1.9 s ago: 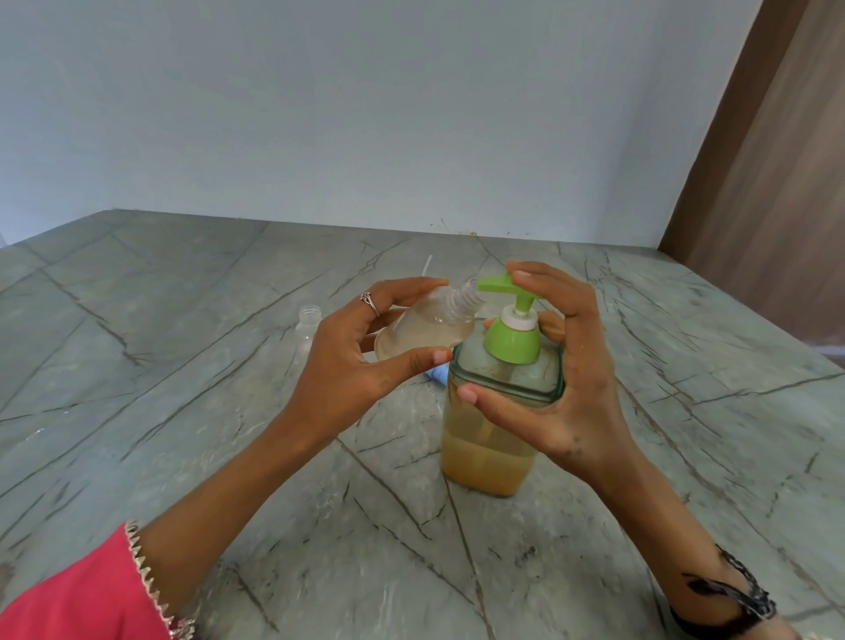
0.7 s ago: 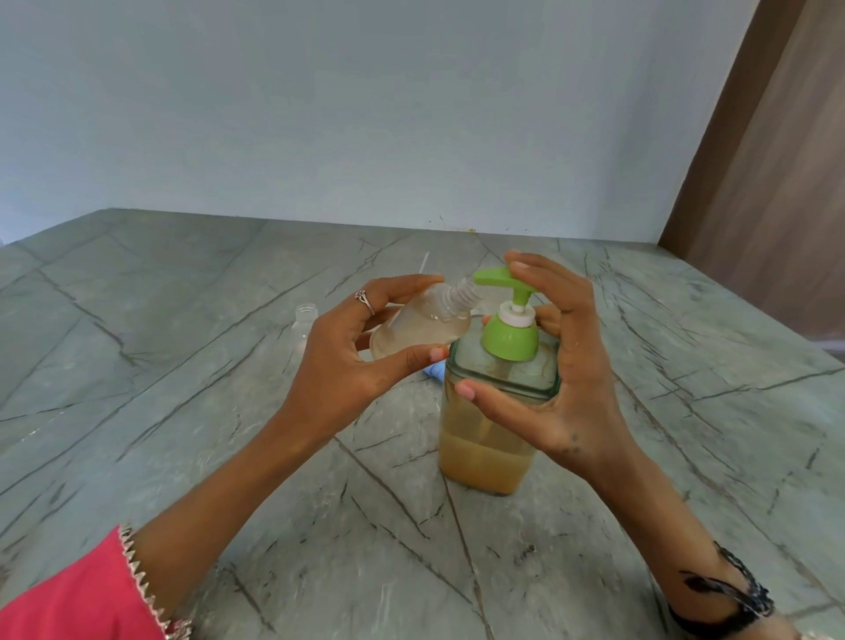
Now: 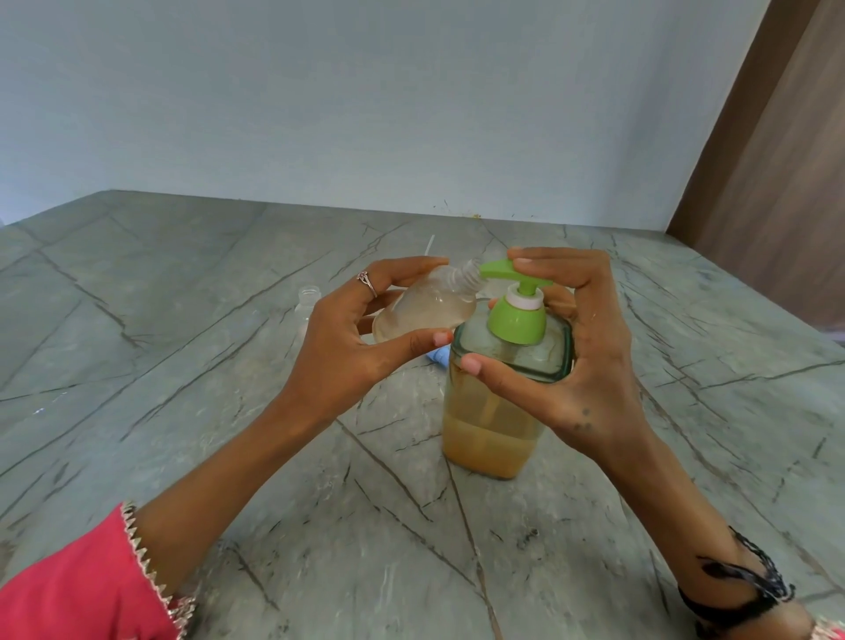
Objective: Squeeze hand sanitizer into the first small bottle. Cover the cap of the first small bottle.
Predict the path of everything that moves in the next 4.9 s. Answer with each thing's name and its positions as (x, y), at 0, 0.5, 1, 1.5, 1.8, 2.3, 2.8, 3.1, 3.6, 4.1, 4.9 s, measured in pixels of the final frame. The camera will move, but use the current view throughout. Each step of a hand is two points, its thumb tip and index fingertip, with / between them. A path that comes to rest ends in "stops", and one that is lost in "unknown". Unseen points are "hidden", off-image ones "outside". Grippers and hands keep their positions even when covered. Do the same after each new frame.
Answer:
sanitizer dispenser with green pump: (502, 379) (501, 377) (501, 376) (502, 380) (515, 380) (553, 366) (551, 357) stops
small clear plastic bottle: (425, 305) (427, 306) (427, 303) (428, 309) (433, 326) (414, 338) (388, 340) (364, 340) (374, 333) (377, 338) (381, 338)
white spray cap with tube: hidden hidden hidden hidden hidden (396, 373) (396, 373) (396, 373) (396, 373) (346, 313) (292, 221)
left hand: (452, 327)/(439, 256) (448, 327)/(438, 258) (448, 326)/(435, 258) (450, 327)/(436, 267) (459, 343)/(436, 284) (431, 341)/(406, 293) (403, 333)/(376, 293) (385, 338)/(358, 300) (398, 329)/(366, 295) (399, 337)/(368, 302) (397, 333)/(379, 313)
right hand: (468, 351)/(520, 262) (466, 355)/(522, 246) (462, 353)/(514, 256) (462, 385)/(509, 237) (483, 391)/(514, 250) (563, 372)/(553, 228) (418, 309)/(456, 197) (363, 378)/(390, 312) (404, 342)/(426, 297) (405, 305)/(430, 280) (407, 254)/(401, 225)

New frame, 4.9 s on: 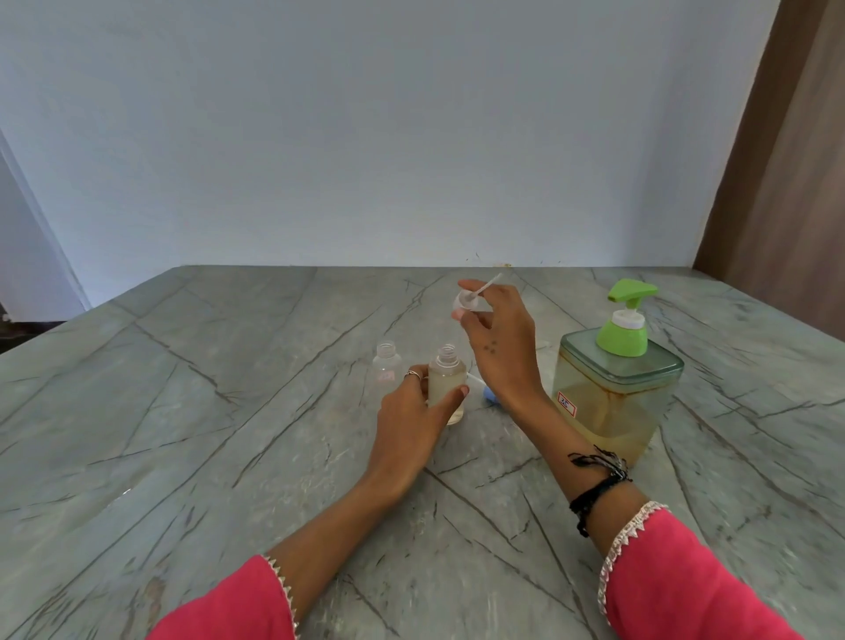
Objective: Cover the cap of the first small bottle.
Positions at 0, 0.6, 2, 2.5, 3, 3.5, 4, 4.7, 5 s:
white spray cap with tube: (467, 302) (486, 271) (480, 278) (500, 267) (455, 316) (449, 361) (465, 355) (465, 349) (456, 350)
left hand: (463, 378)/(442, 360) (461, 381)/(444, 366) (461, 379)/(440, 359) (463, 381)/(445, 370) (462, 380)/(441, 361) (462, 379)/(445, 366) (463, 378)/(446, 365) (463, 383)/(449, 383) (466, 381)/(450, 380)
right hand: (466, 307)/(459, 282) (469, 283)/(477, 282) (456, 291)/(486, 245) (471, 277)/(516, 230) (440, 324)/(451, 276) (434, 331)/(425, 306) (426, 341)/(457, 300) (418, 375)/(456, 302) (447, 361)/(464, 306)

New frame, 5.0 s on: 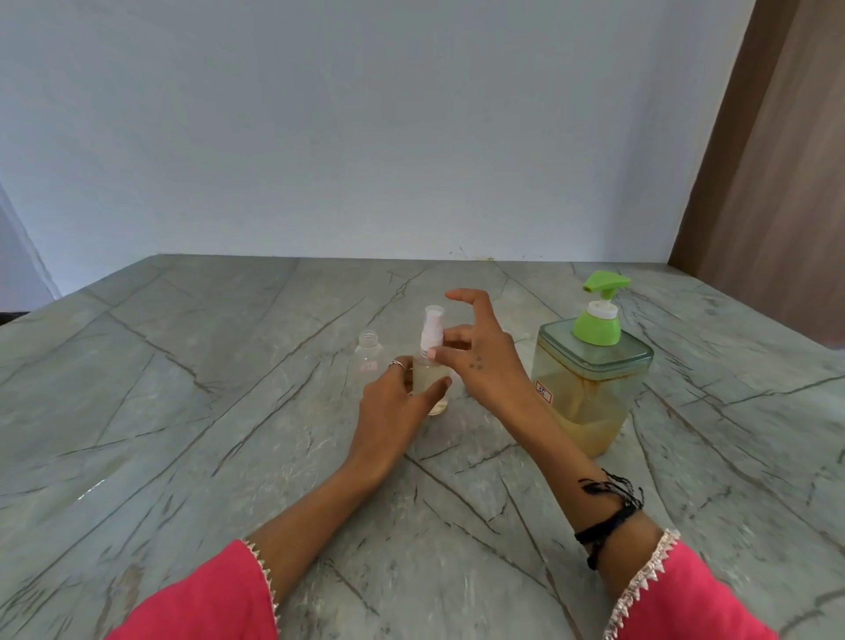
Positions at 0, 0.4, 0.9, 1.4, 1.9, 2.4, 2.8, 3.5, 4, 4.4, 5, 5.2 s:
small clear plastic bottle: (430, 379) (430, 379) (431, 379) (431, 378) (431, 379) (431, 380) (431, 380) (461, 331) (455, 332) (459, 342) (466, 343) (469, 343)
white spray cap with tube: (432, 329) (432, 329) (432, 330) (434, 330) (435, 328) (434, 331) (433, 331) (463, 281) (466, 284) (467, 297) (476, 302) (476, 302)
left hand: (448, 370)/(432, 370) (449, 371)/(433, 366) (448, 372)/(435, 364) (448, 371)/(432, 362) (448, 371)/(428, 370) (453, 374)/(431, 374) (448, 384)/(412, 342) (460, 346)/(432, 316) (440, 373)/(432, 354) (462, 361)/(436, 321) (455, 335)/(451, 319) (441, 321)/(446, 310)
right hand: (429, 351)/(446, 296) (427, 348)/(447, 297) (424, 348)/(444, 295) (423, 346)/(438, 297) (417, 337)/(452, 320) (430, 348)/(436, 329) (426, 347)/(434, 330) (463, 290)/(469, 285) (465, 295)/(468, 298) (466, 296)/(466, 315) (476, 303)/(489, 273) (457, 301)/(449, 290)

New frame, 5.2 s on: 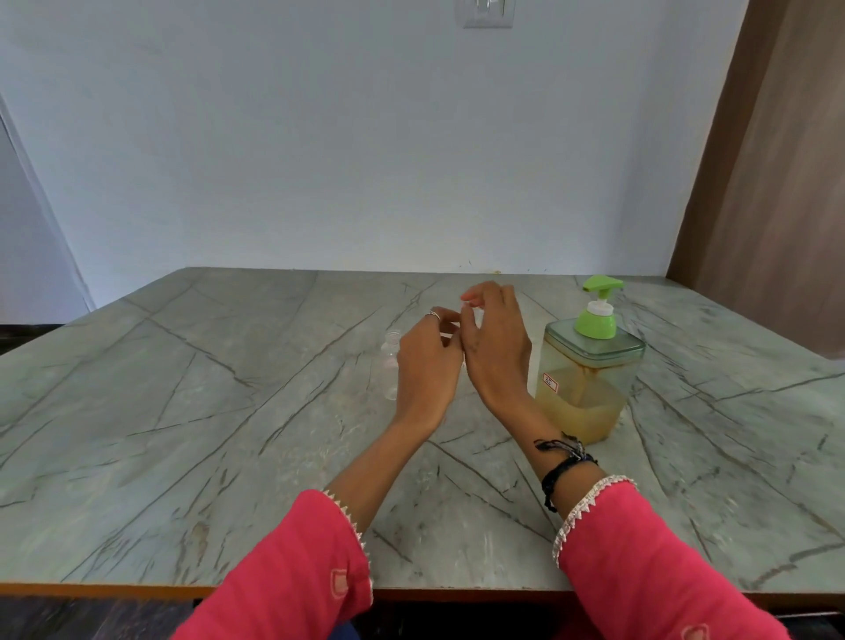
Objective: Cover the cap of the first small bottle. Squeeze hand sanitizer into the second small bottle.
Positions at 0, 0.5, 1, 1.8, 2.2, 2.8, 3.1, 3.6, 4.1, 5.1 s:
sanitizer dispenser with green pump: (590, 366) (590, 366) (590, 366) (590, 366) (590, 366) (590, 366) (566, 375) (557, 366) stops
small clear plastic bottle: (391, 364) (393, 363) (420, 346) (491, 402) (493, 399) (494, 397) (489, 390) (488, 346) (512, 319) (504, 320)
left hand: (458, 320)/(463, 312) (406, 357)/(369, 332) (434, 353)/(409, 332) (504, 403)/(485, 374) (502, 402)/(487, 376) (502, 399)/(486, 368) (498, 393)/(482, 363) (494, 356)/(481, 327) (516, 334)/(510, 298) (520, 336)/(515, 293)
right hand: (472, 303)/(466, 294) (409, 351)/(409, 333) (438, 344)/(432, 330) (524, 358)/(522, 348) (574, 332)/(595, 312) (600, 304)/(594, 272) (566, 308)/(575, 278) (561, 300)/(554, 277) (532, 329)/(554, 272) (533, 318)/(551, 282)

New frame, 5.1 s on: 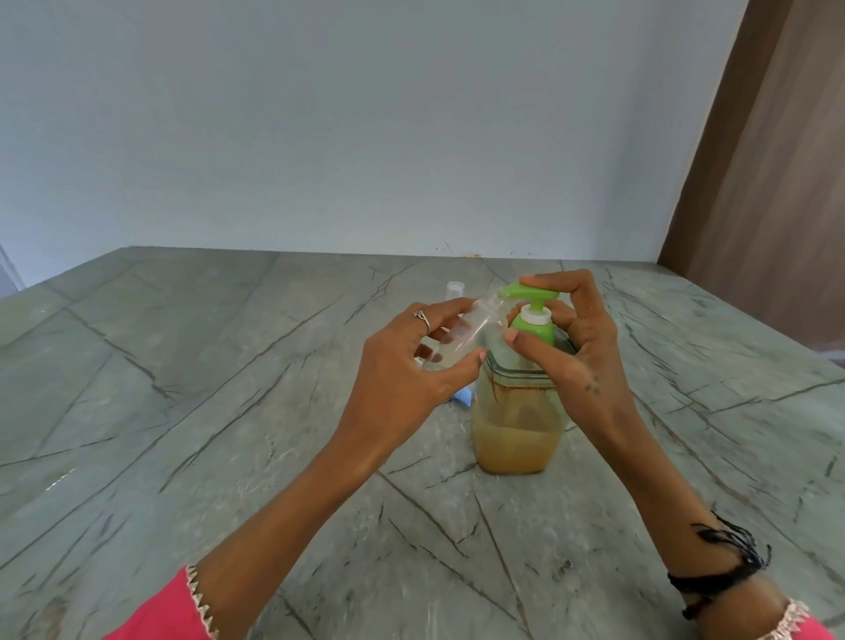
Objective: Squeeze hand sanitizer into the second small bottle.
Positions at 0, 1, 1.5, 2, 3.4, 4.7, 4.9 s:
right hand: (501, 327)/(524, 283) (500, 329)/(517, 280) (508, 330)/(522, 292) (515, 316)/(517, 264) (511, 266)/(495, 314) (517, 265)/(506, 286) (517, 268)/(494, 281)

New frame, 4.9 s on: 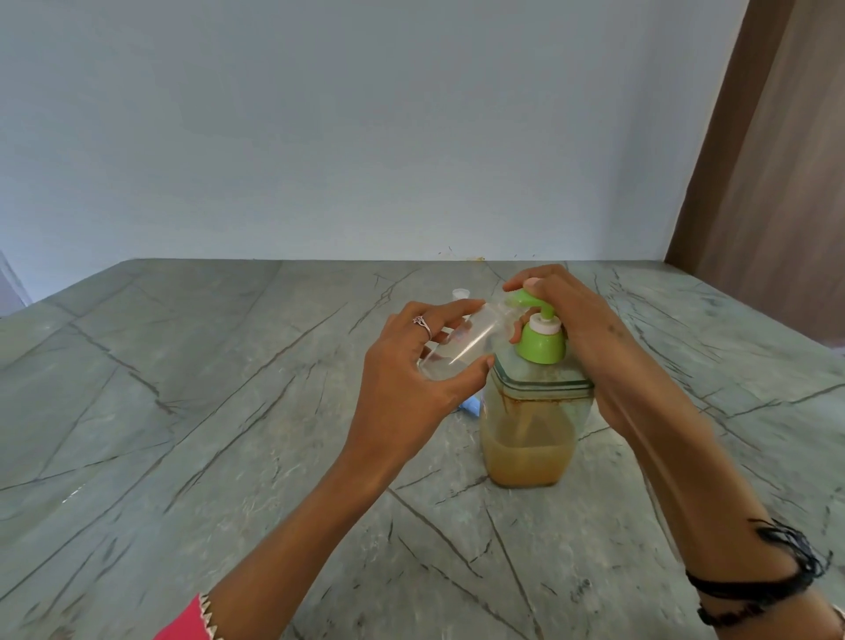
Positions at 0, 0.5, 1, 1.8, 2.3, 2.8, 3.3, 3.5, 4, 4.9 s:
right hand: (525, 274)/(501, 288) (560, 274)/(523, 284) (559, 308)/(535, 277) (524, 318)/(529, 293) (540, 325)/(530, 287) (536, 332)/(533, 297) (536, 333)/(535, 281) (534, 333)/(535, 284) (542, 328)/(529, 293) (548, 328)/(534, 286)

